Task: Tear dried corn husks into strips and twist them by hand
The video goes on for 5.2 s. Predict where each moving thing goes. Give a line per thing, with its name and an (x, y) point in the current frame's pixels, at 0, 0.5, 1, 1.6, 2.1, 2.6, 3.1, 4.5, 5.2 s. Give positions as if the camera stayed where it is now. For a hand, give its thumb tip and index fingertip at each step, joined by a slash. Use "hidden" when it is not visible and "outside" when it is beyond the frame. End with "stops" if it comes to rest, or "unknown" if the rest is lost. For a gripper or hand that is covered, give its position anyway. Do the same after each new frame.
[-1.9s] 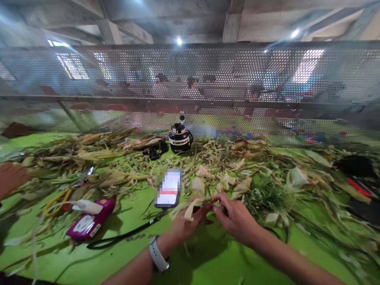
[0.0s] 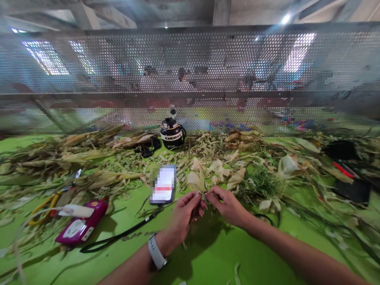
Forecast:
pale dried corn husk strips: (202, 195) (201, 206) (205, 196) (210, 192) (208, 201) (199, 192) (206, 195) (212, 190) (207, 195)
left hand: (205, 196)/(203, 200) (206, 197)/(203, 198) (211, 204)/(209, 210) (210, 200)/(210, 203) (210, 201)/(206, 205) (203, 196)/(201, 201) (208, 200)/(205, 207) (211, 203)/(210, 208) (205, 196)/(204, 199)
right hand: (206, 195)/(207, 203) (206, 197)/(208, 202) (204, 200)/(206, 193) (211, 187)/(213, 195) (211, 184)/(213, 188) (206, 222)/(197, 219) (212, 199)/(207, 198) (213, 191)/(212, 193) (213, 196)/(210, 195)

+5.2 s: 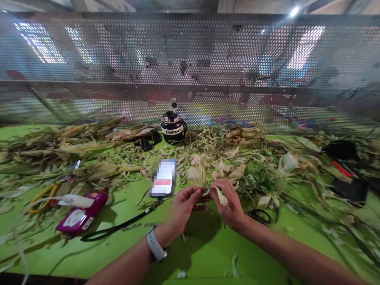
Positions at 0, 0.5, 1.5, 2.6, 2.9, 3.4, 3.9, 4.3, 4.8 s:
pale dried corn husk strips: (208, 190) (204, 193) (205, 191) (212, 190) (212, 192) (206, 194) (209, 194) (209, 196) (208, 198)
left hand: (205, 191)/(204, 193) (206, 192)/(205, 193) (210, 195)/(210, 196) (209, 195)/(208, 193) (208, 194)/(206, 193) (206, 193)/(200, 193) (209, 198)/(209, 191) (210, 200)/(208, 203) (211, 199)/(208, 202)
right hand: (213, 191)/(211, 190) (210, 205)/(204, 203) (210, 194)/(206, 194) (210, 192)/(212, 192) (211, 194)/(209, 194) (208, 202)/(202, 198) (213, 192)/(211, 185) (220, 181)/(219, 173) (228, 167)/(230, 163)

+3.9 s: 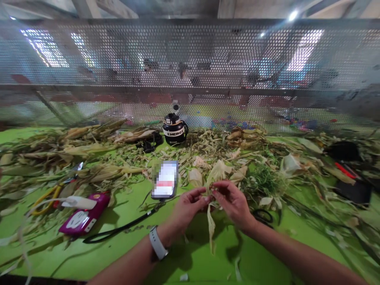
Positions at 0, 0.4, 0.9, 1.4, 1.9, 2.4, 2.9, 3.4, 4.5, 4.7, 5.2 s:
pale dried corn husk strips: (211, 196) (211, 198) (211, 200) (204, 192) (208, 193) (213, 193) (210, 190) (207, 186) (201, 186) (208, 190) (208, 197)
left hand: (212, 199)/(211, 193) (213, 201)/(210, 205) (213, 200)/(211, 204) (206, 191)/(203, 194) (209, 193)/(208, 197) (213, 197)/(213, 204) (214, 199)/(212, 203) (211, 193)/(208, 196) (204, 187)/(201, 187) (208, 190)/(205, 192) (210, 196)/(207, 199)
right hand: (215, 194)/(213, 186) (222, 183)/(221, 174) (230, 168)/(232, 165) (210, 207)/(202, 200) (213, 200)/(207, 200) (212, 192)/(210, 196) (208, 188)/(212, 195) (209, 190)/(209, 186) (212, 198)/(208, 192) (217, 192)/(214, 192) (214, 203)/(206, 200)

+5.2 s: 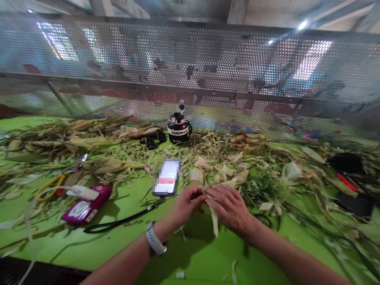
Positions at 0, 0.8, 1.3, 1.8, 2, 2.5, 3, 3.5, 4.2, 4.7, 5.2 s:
pale dried corn husk strips: (208, 197) (214, 195) (209, 186) (214, 194) (214, 197) (208, 202) (207, 203) (207, 203) (207, 201) (209, 199) (210, 198)
left hand: (211, 196)/(207, 199) (212, 196)/(209, 197) (205, 188)/(197, 186) (208, 197)/(202, 192) (210, 201)/(203, 195) (211, 204)/(202, 199) (209, 206)/(201, 199) (207, 207)/(204, 200) (208, 206)/(204, 195) (213, 206)/(205, 200) (213, 204)/(203, 197)
right hand: (214, 204)/(207, 201) (214, 186)/(218, 201) (221, 182)/(226, 173) (220, 194)/(217, 191) (221, 185)/(212, 195) (208, 202)/(204, 202) (208, 201)/(209, 205) (209, 204)/(209, 208) (209, 201)/(210, 202) (211, 199)/(212, 199) (211, 199)/(212, 198)

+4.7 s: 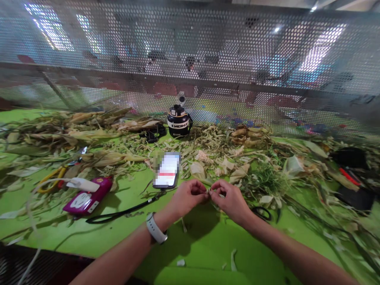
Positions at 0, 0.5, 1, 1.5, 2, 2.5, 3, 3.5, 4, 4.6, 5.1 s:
pale dried corn husk strips: (209, 192) (210, 191) (211, 191) (209, 192) (218, 205) (220, 211) (221, 208) (213, 192) (208, 186) (206, 182) (202, 184)
left hand: (213, 198)/(205, 193) (214, 197)/(204, 190) (213, 198)/(207, 188) (212, 198)/(208, 184) (216, 212)/(213, 195) (220, 220)/(224, 203) (222, 217)/(220, 212) (212, 191)/(210, 190) (210, 188)/(207, 180) (209, 184)/(204, 175) (208, 183)/(205, 174)
right hand: (211, 192)/(212, 192) (211, 192)/(212, 191) (211, 192)/(211, 190) (212, 192)/(210, 195) (213, 198)/(216, 201) (218, 174)/(221, 181) (222, 175)/(222, 179) (214, 190)/(216, 194) (222, 174)/(222, 178) (198, 195)/(202, 202) (198, 215)/(205, 224)

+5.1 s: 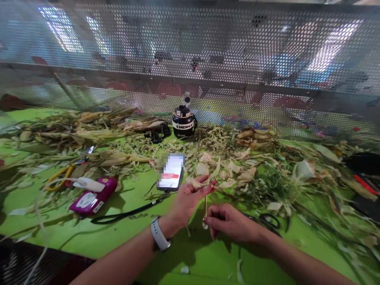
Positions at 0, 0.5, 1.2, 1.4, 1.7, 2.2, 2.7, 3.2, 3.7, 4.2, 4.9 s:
pale dried corn husk strips: (208, 188) (208, 187) (214, 187) (211, 185) (213, 187) (216, 192) (218, 190) (218, 186) (213, 189) (212, 188) (204, 191)
left hand: (214, 188)/(211, 177) (211, 185)/(209, 178) (216, 193)/(213, 182) (210, 185)/(206, 175) (215, 191)/(210, 172) (216, 199)/(215, 184) (218, 197)/(215, 182) (217, 191)/(212, 192) (214, 194)/(214, 198) (216, 189)/(210, 195) (210, 183)/(209, 193)
right hand: (203, 220)/(210, 230) (209, 232)/(215, 239) (221, 184)/(224, 203) (221, 188)/(224, 203) (225, 187)/(223, 196) (221, 188)/(218, 193) (228, 180)/(220, 185) (229, 179)/(223, 180) (222, 189)/(221, 179) (216, 198)/(213, 199) (215, 204)/(216, 211)

